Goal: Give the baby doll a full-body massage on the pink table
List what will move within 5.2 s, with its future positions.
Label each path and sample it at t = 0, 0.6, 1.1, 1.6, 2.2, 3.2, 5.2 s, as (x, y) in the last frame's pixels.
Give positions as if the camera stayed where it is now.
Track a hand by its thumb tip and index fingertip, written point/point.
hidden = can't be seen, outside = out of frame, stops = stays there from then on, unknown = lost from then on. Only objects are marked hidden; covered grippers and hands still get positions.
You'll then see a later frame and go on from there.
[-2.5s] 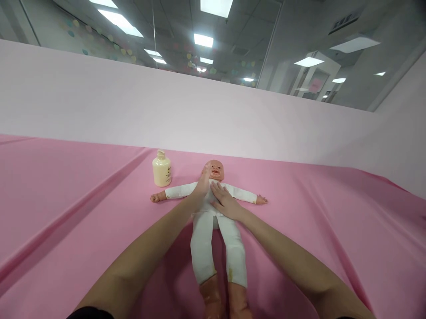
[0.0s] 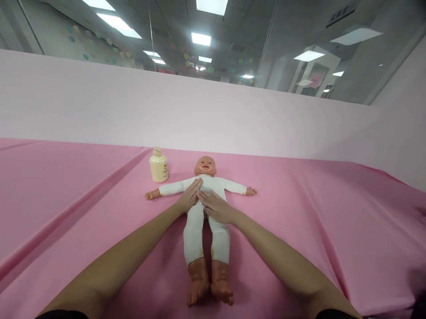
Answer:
right hand: (203, 208)/(196, 194) (204, 200)/(194, 184) (203, 188)/(200, 179) (229, 187)/(230, 179) (216, 204)/(210, 192) (227, 188)/(227, 190) (240, 177)/(250, 170)

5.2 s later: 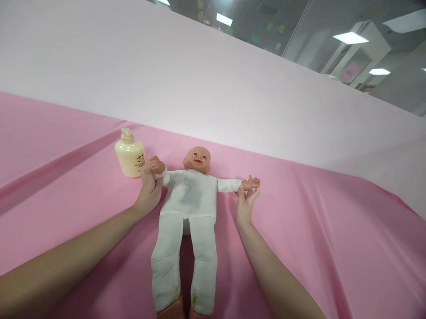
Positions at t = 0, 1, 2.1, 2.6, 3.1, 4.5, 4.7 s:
baby doll in white: (188, 210) (191, 210) (192, 208) stops
left hand: (163, 176)/(155, 158) (171, 179)/(167, 161) (173, 182)/(179, 169) (175, 183)/(183, 170) (166, 173)/(158, 161) (172, 180)/(178, 167) (171, 177)/(173, 164)
right hand: (243, 188)/(258, 181) (236, 190)/(249, 178) (236, 190)/(248, 176) (220, 195)/(218, 182) (239, 187)/(250, 178) (218, 187)/(221, 175) (227, 184)/(230, 175)

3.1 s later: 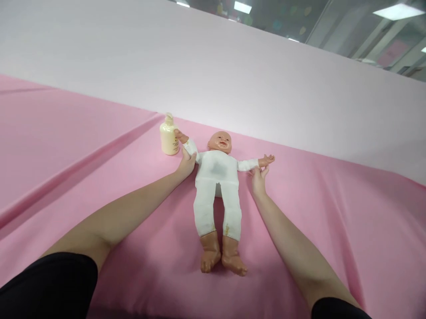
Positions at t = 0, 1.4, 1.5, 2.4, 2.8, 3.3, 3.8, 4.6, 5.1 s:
left hand: (195, 152)/(189, 142) (200, 158)/(205, 148) (200, 155)/(201, 145) (201, 157)/(203, 147) (198, 152)/(201, 145) (201, 156)/(206, 149) (198, 155)/(200, 147) (200, 155)/(198, 160) (200, 158)/(202, 152)
right hand: (258, 166)/(268, 160) (240, 164)/(242, 155) (247, 163)/(250, 156) (244, 165)/(246, 160) (249, 164)/(251, 159) (241, 166)/(242, 158) (246, 164)/(246, 159) (243, 165)/(240, 159) (241, 169)/(240, 164)

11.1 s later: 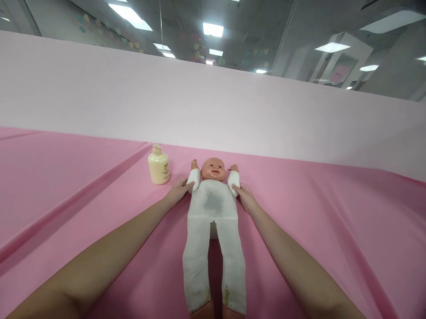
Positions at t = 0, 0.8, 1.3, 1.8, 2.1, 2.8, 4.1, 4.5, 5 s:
left hand: (196, 182)/(197, 182) (192, 192)/(196, 186) (195, 185)/(198, 183) (195, 183)/(195, 187) (195, 183)/(195, 186) (191, 192)/(198, 186) (194, 181)/(194, 186) (195, 186)/(198, 184) (190, 193)/(198, 187)

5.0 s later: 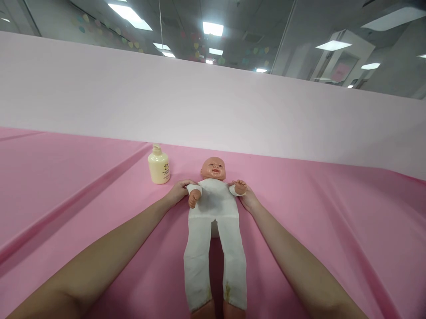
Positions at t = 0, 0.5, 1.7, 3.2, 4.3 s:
left hand: (191, 193)/(198, 187) (196, 186)/(198, 185) (191, 194)/(199, 188) (193, 179)/(197, 182) (191, 192)/(199, 186)

